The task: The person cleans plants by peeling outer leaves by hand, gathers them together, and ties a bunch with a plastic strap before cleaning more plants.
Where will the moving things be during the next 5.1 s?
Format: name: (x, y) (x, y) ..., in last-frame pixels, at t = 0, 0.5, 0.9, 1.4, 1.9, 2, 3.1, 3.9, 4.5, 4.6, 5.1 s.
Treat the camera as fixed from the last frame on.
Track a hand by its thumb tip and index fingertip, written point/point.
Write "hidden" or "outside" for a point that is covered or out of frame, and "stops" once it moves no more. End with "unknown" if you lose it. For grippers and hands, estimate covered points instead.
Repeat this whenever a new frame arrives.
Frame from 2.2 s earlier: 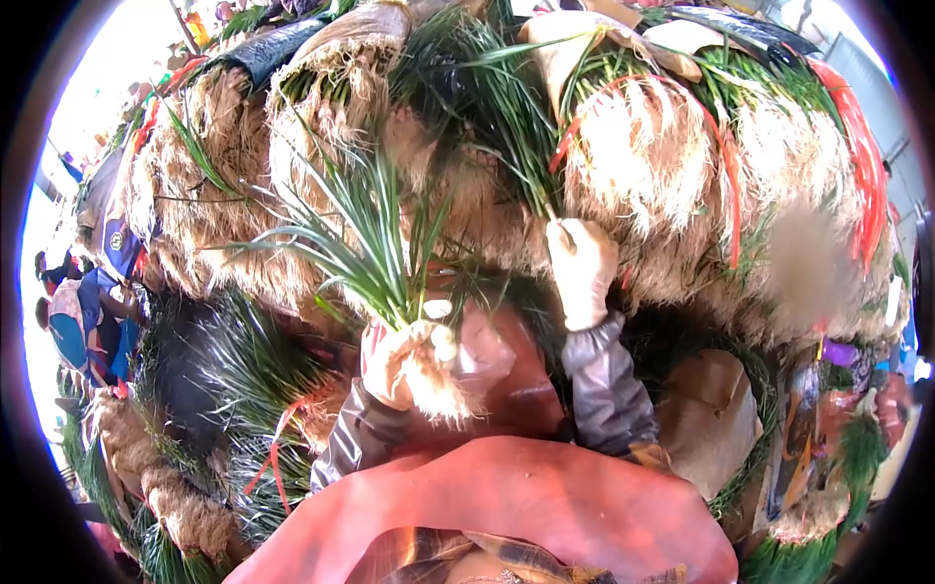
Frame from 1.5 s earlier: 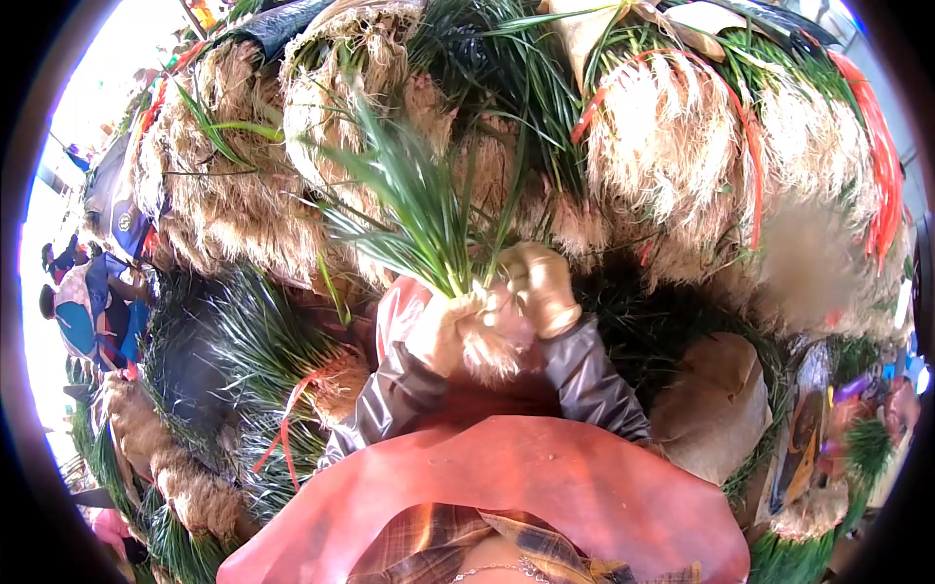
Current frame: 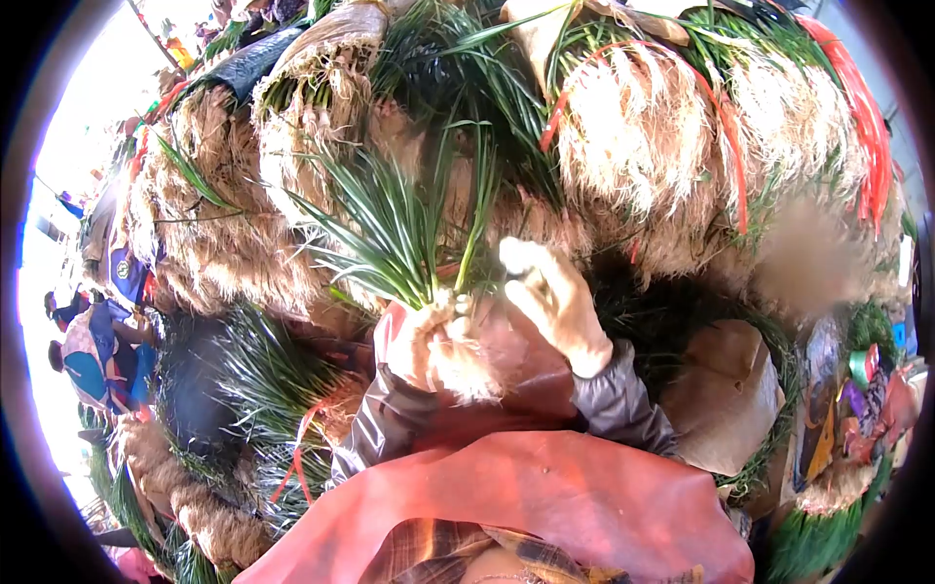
bunch of green onions with pale roots: (421, 292) (421, 300) (426, 303) (431, 311) (438, 312) (433, 314) (431, 320) (421, 322) (400, 312) (420, 301) (446, 302)
left hand: (435, 305)/(446, 303) (420, 318)/(434, 319) (457, 316)/(456, 308) (436, 331)/(454, 320) (455, 332)/(469, 312) (456, 333)/(465, 316) (452, 334)/(463, 324) (435, 344)/(455, 332) (418, 330)/(429, 312) (442, 319)/(447, 304) (483, 320)/(483, 311)
right hand: (505, 281)/(512, 232) (525, 249)/(518, 256) (475, 283)/(488, 284) (608, 246)/(602, 254) (556, 315)/(556, 285) (509, 306)/(509, 268) (485, 290)/(489, 280) (624, 329)/(630, 342) (529, 225)/(536, 231) (512, 275)/(523, 284) (464, 269)/(480, 272)

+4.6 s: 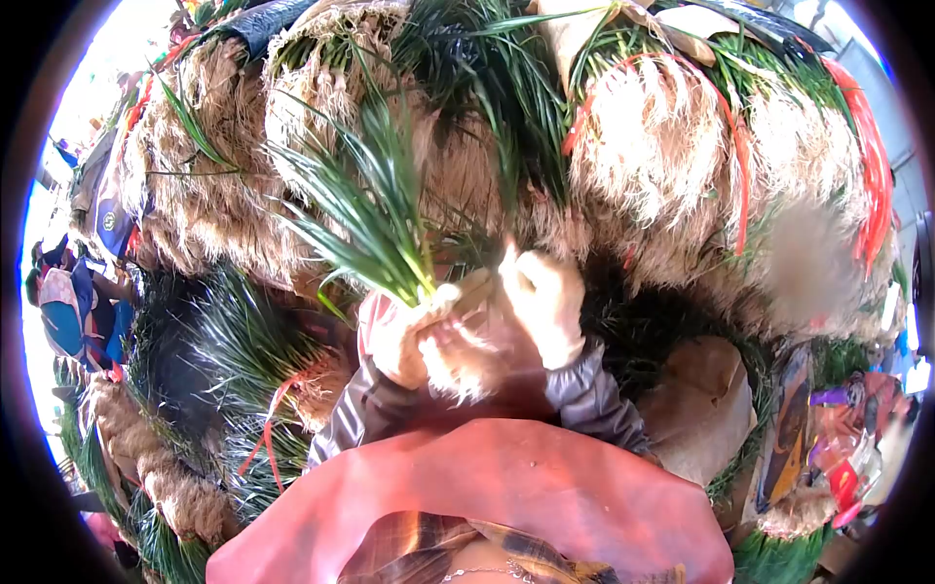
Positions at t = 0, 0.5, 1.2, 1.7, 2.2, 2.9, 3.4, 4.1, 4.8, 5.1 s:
bunch of green onions with pale roots: (416, 283) (442, 287) (421, 298) (397, 290) (381, 271) (444, 280) (435, 291) (412, 296) (387, 306) (409, 281)
left hand: (438, 304)/(444, 289) (478, 309)/(477, 300) (432, 315)/(440, 318) (408, 309)/(424, 286) (375, 293)/(393, 290) (473, 300)/(480, 299) (465, 308)/(456, 302) (422, 322)/(438, 297) (397, 333)/(415, 317) (419, 303)/(427, 285)
right hand: (512, 267)/(521, 278) (462, 256)/(476, 261) (509, 241)/(505, 245) (594, 277)/(556, 270) (584, 288)/(586, 276) (504, 279)/(517, 282) (512, 257)/(513, 252) (559, 317)/(567, 299) (549, 265)/(555, 276) (564, 251)/(572, 245)

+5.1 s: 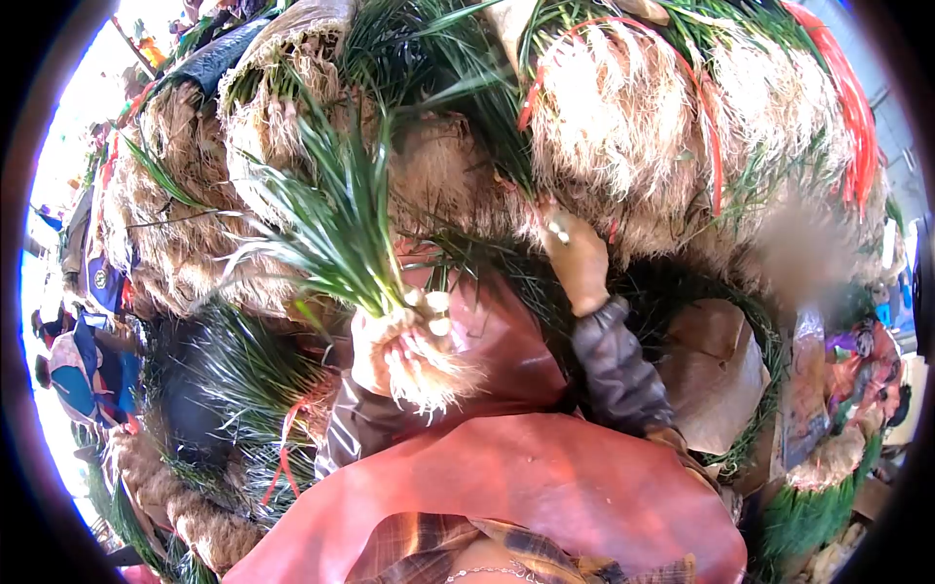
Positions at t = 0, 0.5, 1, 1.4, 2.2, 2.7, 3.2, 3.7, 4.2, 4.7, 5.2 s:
bunch of green onions with pale roots: (384, 293) (410, 289) (408, 301) (391, 303) (411, 304) (402, 312) (386, 313) (379, 307) (378, 309) (372, 305) (403, 278)
left hand: (397, 314)/(404, 294) (430, 309)/(423, 286) (438, 320)/(439, 314) (401, 324)/(408, 325) (431, 327)/(431, 316) (426, 327)/(420, 318) (380, 331)/(393, 329) (372, 325)/(389, 332) (367, 341)/(383, 334) (386, 323)/(407, 295) (420, 291)/(425, 278)
right hand: (542, 236)/(549, 229) (470, 291)/(475, 299) (446, 272)/(451, 279) (481, 243)/(453, 255) (457, 293)/(445, 288) (441, 306)/(432, 310) (502, 284)/(498, 267) (431, 290)/(413, 265) (540, 259)/(538, 251) (509, 219)/(506, 223) (452, 249)/(438, 255)

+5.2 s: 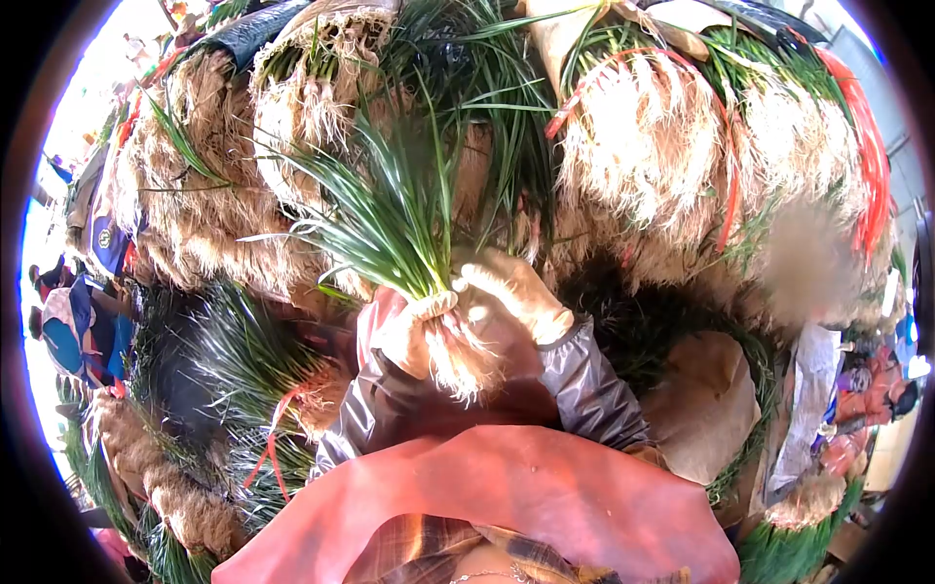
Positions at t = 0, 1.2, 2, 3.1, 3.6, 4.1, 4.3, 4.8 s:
bunch of green onions with pale roots: (427, 279) (399, 291) (415, 302) (428, 305) (454, 295) (438, 304) (447, 300) (421, 294)
left hand: (443, 294)/(448, 282) (400, 324)/(439, 299) (422, 322)/(454, 301) (445, 338)/(465, 309) (474, 319)/(485, 310) (442, 329)/(456, 311) (453, 329)/(473, 308) (432, 321)/(448, 285)
right hand: (478, 256)/(461, 259) (578, 215)/(563, 226) (506, 246)/(483, 268) (518, 270)/(522, 275) (484, 272)/(472, 281) (550, 293)/(554, 300) (528, 290)/(528, 265) (523, 221)/(519, 221)

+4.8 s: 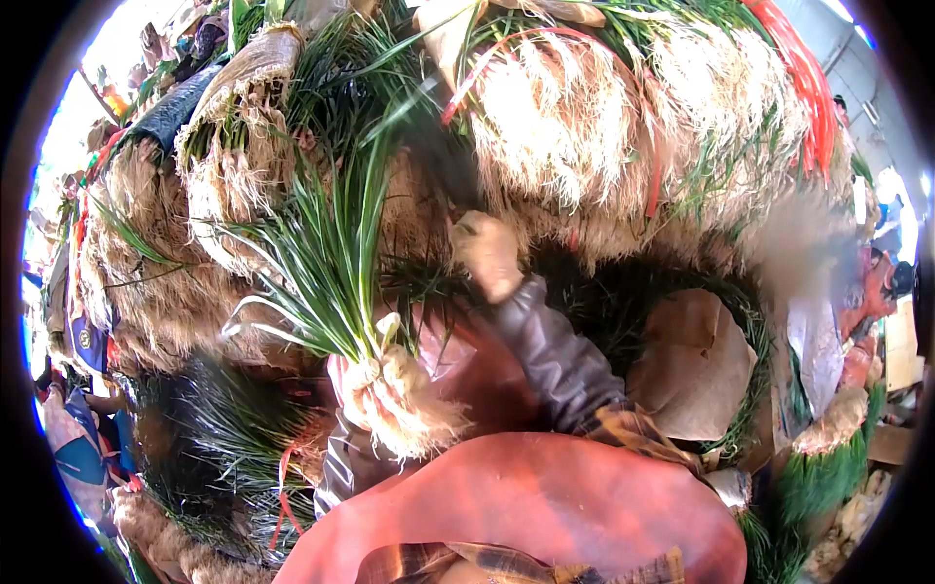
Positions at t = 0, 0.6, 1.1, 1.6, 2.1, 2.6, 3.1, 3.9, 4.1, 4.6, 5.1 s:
bunch of green onions with pale roots: (364, 334) (391, 320) (385, 330) (391, 320) (382, 329) (352, 349) (398, 332) (368, 336) (364, 339) (387, 345) (382, 350)
left hand: (379, 357)/(388, 319) (411, 331)/(422, 322) (396, 358)/(411, 321) (408, 336)/(416, 317) (402, 352)/(406, 332) (375, 373)/(383, 335) (408, 363)/(418, 336) (384, 361)/(393, 341) (381, 363)/(389, 340) (420, 360)/(421, 347) (416, 365)/(415, 352)
right hand: (451, 238)/(448, 238) (439, 272)/(443, 282) (465, 246)/(487, 251) (465, 281)/(446, 295) (497, 249)/(490, 257) (504, 278)/(515, 268) (439, 323)/(419, 315) (457, 272)/(445, 276) (430, 295)/(431, 297) (444, 286)/(442, 299) (530, 235)/(530, 240)

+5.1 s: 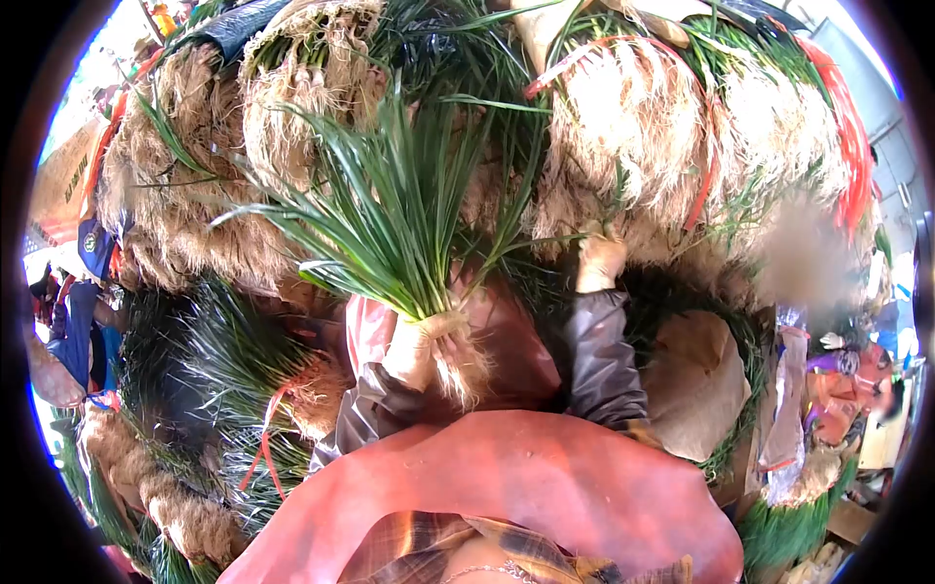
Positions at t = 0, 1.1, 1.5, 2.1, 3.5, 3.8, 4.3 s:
bunch of green onions with pale roots: (424, 296) (438, 298) (403, 303) (414, 261) (407, 300) (425, 290) (436, 287)
left hand: (456, 317)/(456, 305) (448, 331)/(465, 316) (432, 344)/(440, 302) (437, 294)/(445, 267) (415, 326)/(435, 284) (437, 308)/(443, 295) (458, 308)/(469, 304)
right hand: (580, 220)/(578, 225) (472, 265)/(462, 264) (408, 157)/(397, 162) (503, 218)/(492, 219) (502, 233)/(518, 237) (485, 265)/(476, 267) (468, 244)/(467, 246)

